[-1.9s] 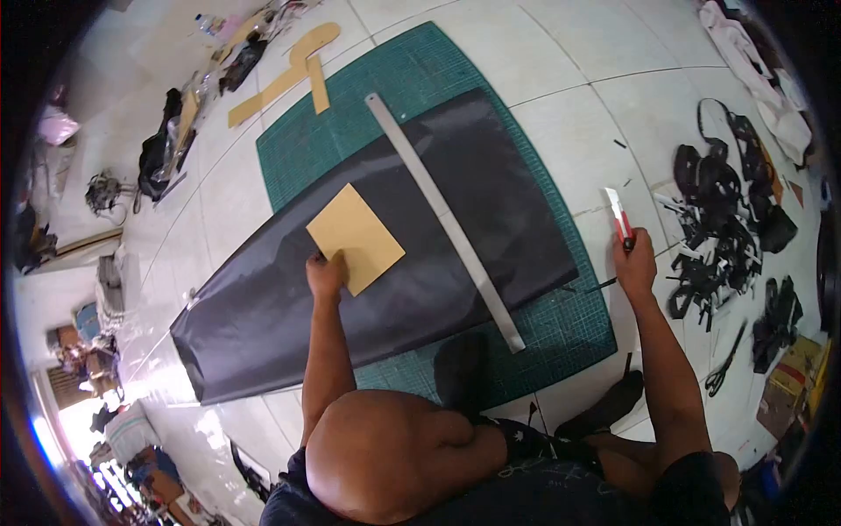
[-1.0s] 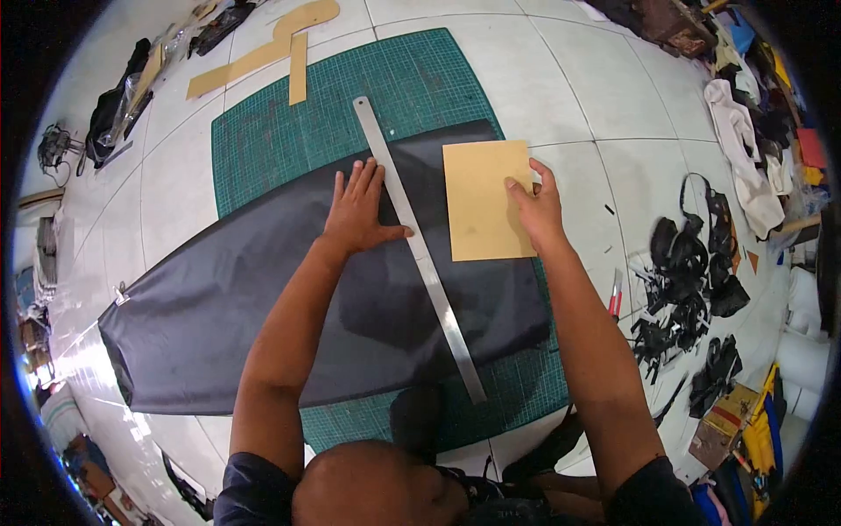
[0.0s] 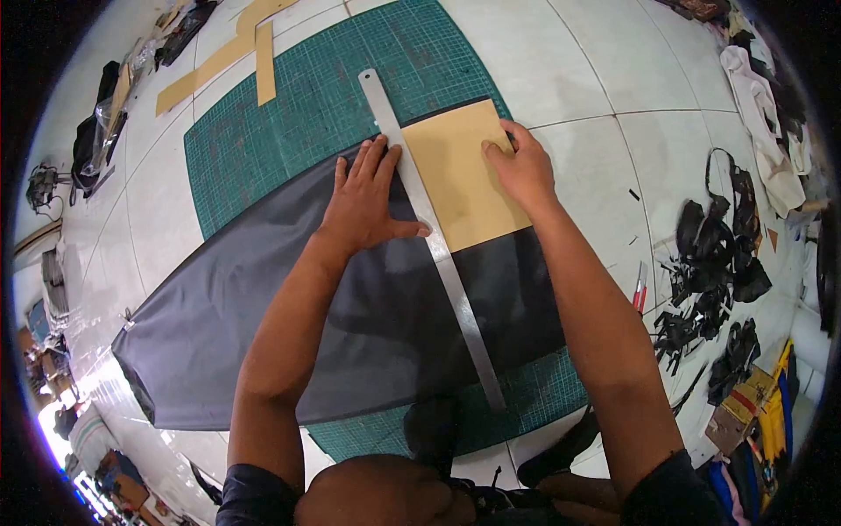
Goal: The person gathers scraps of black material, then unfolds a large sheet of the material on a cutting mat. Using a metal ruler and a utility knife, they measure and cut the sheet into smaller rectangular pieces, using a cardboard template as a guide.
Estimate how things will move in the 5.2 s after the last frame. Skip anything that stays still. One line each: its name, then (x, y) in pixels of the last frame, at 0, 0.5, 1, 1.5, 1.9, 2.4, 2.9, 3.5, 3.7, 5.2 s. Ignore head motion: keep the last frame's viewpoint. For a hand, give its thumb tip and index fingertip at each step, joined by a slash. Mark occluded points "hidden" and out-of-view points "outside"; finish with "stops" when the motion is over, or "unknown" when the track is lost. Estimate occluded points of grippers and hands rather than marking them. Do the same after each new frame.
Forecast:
rectangular tan cardboard template: (467, 175) (469, 173) (557, 333) (545, 385) (545, 388) (547, 387) (577, 394) stops
red utility knife: (640, 291) (640, 291) (640, 291) (640, 291) (640, 291) (640, 291) (637, 291) (580, 309) (517, 226) (475, 310)
long metal ruler: (435, 237) (433, 236) (439, 255) stops
left hand: (424, 234)/(393, 149) (421, 233)/(393, 145) (421, 230)/(396, 148) (416, 229)/(395, 146) (420, 231)/(396, 148) (420, 233)/(398, 148) (421, 234)/(402, 164) (433, 270)/(401, 174) stops
right hand: (488, 146)/(502, 126) (488, 146)/(502, 124) (584, 300)/(587, 275) (560, 359)/(574, 337) (557, 362)/(573, 338) (556, 359)/(572, 335) (635, 309)/(657, 302) (599, 286)/(595, 274) (510, 273)/(528, 255) (481, 356)/(494, 336)

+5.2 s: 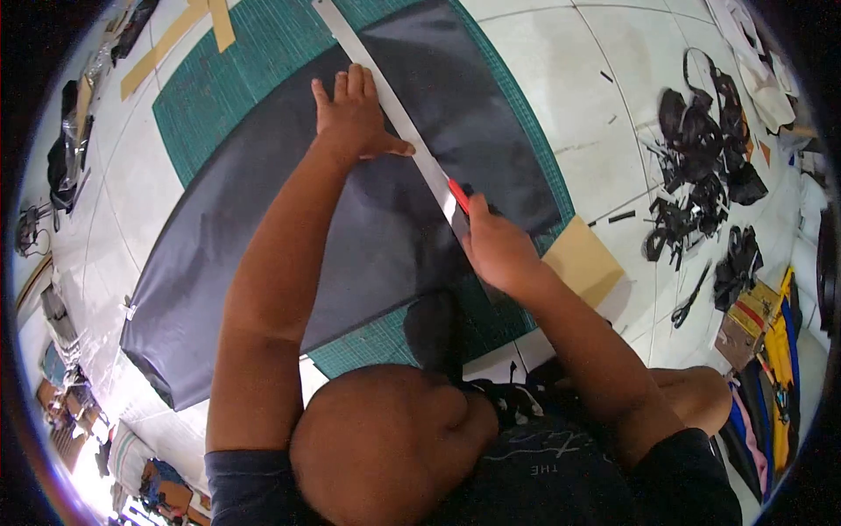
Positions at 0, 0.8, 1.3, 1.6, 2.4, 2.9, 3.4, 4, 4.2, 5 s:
red utility knife: (459, 196) (525, 263) (364, 45) (365, 48) (447, 178) (520, 309) (540, 302) (533, 245) (480, 153) (371, 58)
left hand: (406, 154)/(364, 68) (405, 153)/(363, 70) (405, 156)/(370, 69) (403, 153)/(367, 70) (405, 152)/(362, 67) (405, 152)/(363, 68) (382, 43)/(355, 17) (369, 52)/(343, 22) (382, 113)/(353, 57) (374, 115)/(348, 52)
right hand: (470, 235)/(480, 212) (537, 306)/(546, 283) (373, 75)/(391, 62) (366, 73)/(389, 63) (456, 215)/(469, 195) (531, 340)/(538, 322) (533, 331)/(545, 316) (527, 283)/(537, 266) (485, 196)/(496, 176) (383, 96)/(393, 75)

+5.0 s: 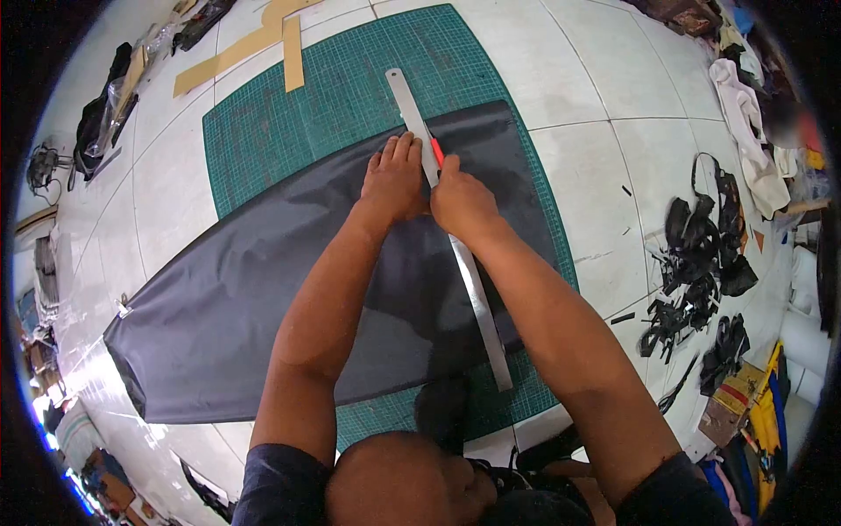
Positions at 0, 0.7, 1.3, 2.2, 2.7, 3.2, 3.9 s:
red utility knife: (438, 151) (519, 361) (568, 378) (529, 361) (490, 398) (685, 334) (655, 324)
long metal ruler: (456, 237) (456, 237) (456, 237) (449, 232) (415, 259) (415, 274) (415, 274)
large black material sheet: (348, 270) (348, 270) (348, 270) (333, 288) (324, 299) stops
left hand: (425, 204)/(414, 137) (433, 204)/(416, 136) (462, 131)/(447, 94) (413, 140)/(392, 109) (368, 168)/(351, 143) (382, 173)/(357, 144) (451, 346)/(432, 307)
right hand: (441, 191)/(452, 172) (514, 395)/(523, 378) (543, 408)/(554, 389) (495, 382)/(515, 373) (468, 409)/(483, 393) (664, 344)/(673, 322) (627, 316)/(634, 307)

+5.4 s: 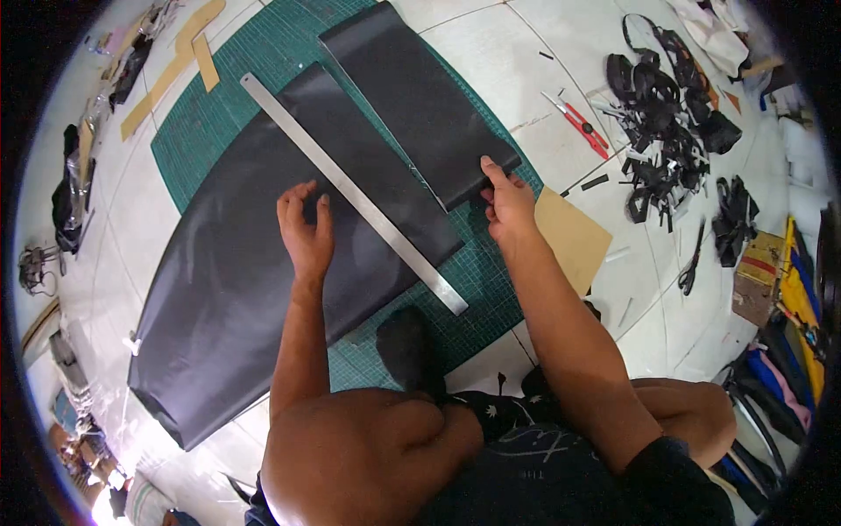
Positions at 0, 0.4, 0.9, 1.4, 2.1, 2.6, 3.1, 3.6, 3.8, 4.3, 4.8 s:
rectangular tan cardboard template: (573, 241) (573, 241) (573, 241) (573, 241) (573, 241) (573, 241) (573, 241) (555, 241) (554, 248) (561, 183) (375, 94)
long metal ruler: (351, 192) (351, 192) (351, 192) (351, 192) (351, 192) (348, 189) (382, 159) (388, 156) (384, 160) (368, 166) (361, 161)
large black material sheet: (282, 256) (282, 256) (282, 256) (282, 256) (280, 255) (282, 252) (299, 239) (316, 239) stops
rectangular black material strip: (418, 103) (438, 91) (504, 64) (499, 57) stops
left hand: (323, 197)/(315, 185) (311, 208)/(305, 198) (322, 188)/(305, 166) (336, 165)/(300, 139) (331, 171)/(301, 141) (333, 170)/(301, 141) (369, 158)/(337, 121) (363, 113)/(312, 77) (359, 120)/(312, 78) (345, 136)/(301, 88) (348, 138)/(295, 91)
right hand: (485, 159)/(498, 173) (518, 135)/(522, 130) (561, 121)/(564, 116) (426, 212)/(441, 192) (407, 209)/(419, 195) (412, 203)/(423, 195) (453, 178)/(465, 174) (538, 233)/(562, 196) (546, 240)/(569, 200) (576, 133)/(580, 116) (369, 53)/(383, 39)

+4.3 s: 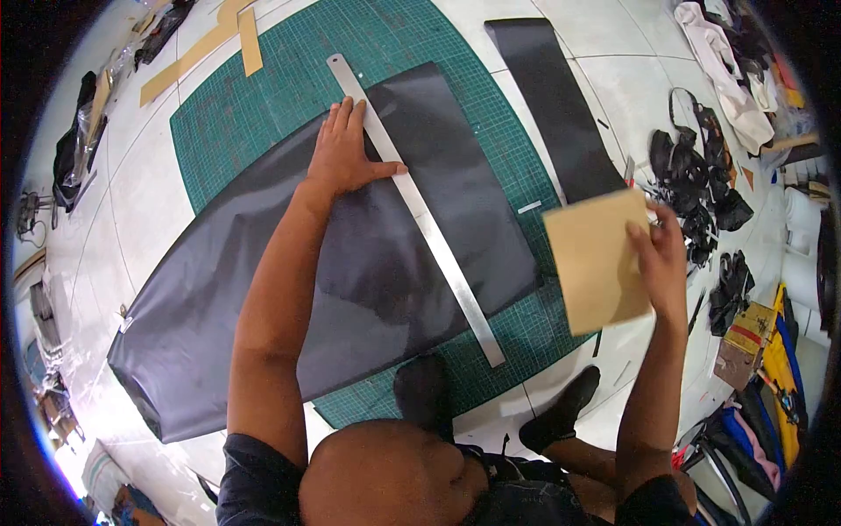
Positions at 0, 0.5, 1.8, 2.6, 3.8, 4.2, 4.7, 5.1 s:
rectangular tan cardboard template: (601, 260) (419, 120) (414, 121) (523, 323) (526, 330) (522, 331) (518, 241) (424, 147)
long metal ruler: (417, 205) (411, 199) (401, 204) (408, 222) (404, 224) (405, 216) stops
left hand: (401, 170)/(361, 104) (404, 173)/(355, 106) (381, 181)/(347, 113) stops
right hand: (634, 227)/(639, 210) (444, 85)/(459, 72) (429, 92)/(445, 77) (536, 292)/(541, 273) (532, 302)/(545, 282) (531, 301)/(544, 279) (554, 197)/(559, 172) (448, 104)/(454, 88)

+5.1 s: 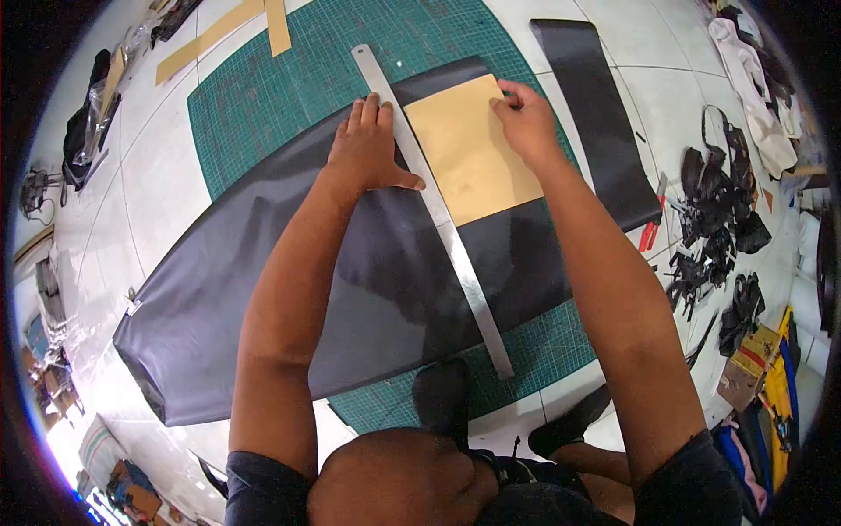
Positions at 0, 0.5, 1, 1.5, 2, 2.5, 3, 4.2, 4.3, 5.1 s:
rectangular tan cardboard template: (473, 150) (473, 151) (610, 293) (648, 320) stops
red utility knife: (653, 220) (653, 220) (653, 220) (656, 220) (657, 230) (597, 186) (407, 106) (511, 351) (519, 371) (440, 178)
right hand: (494, 103)/(499, 87) (488, 107)/(494, 91) (641, 241)/(638, 237) (664, 226)/(666, 210) (653, 232)/(665, 222) (584, 225)/(594, 203) (407, 137)/(427, 125) (513, 387)/(524, 366) (522, 400)/(532, 382) (445, 221)/(459, 205)

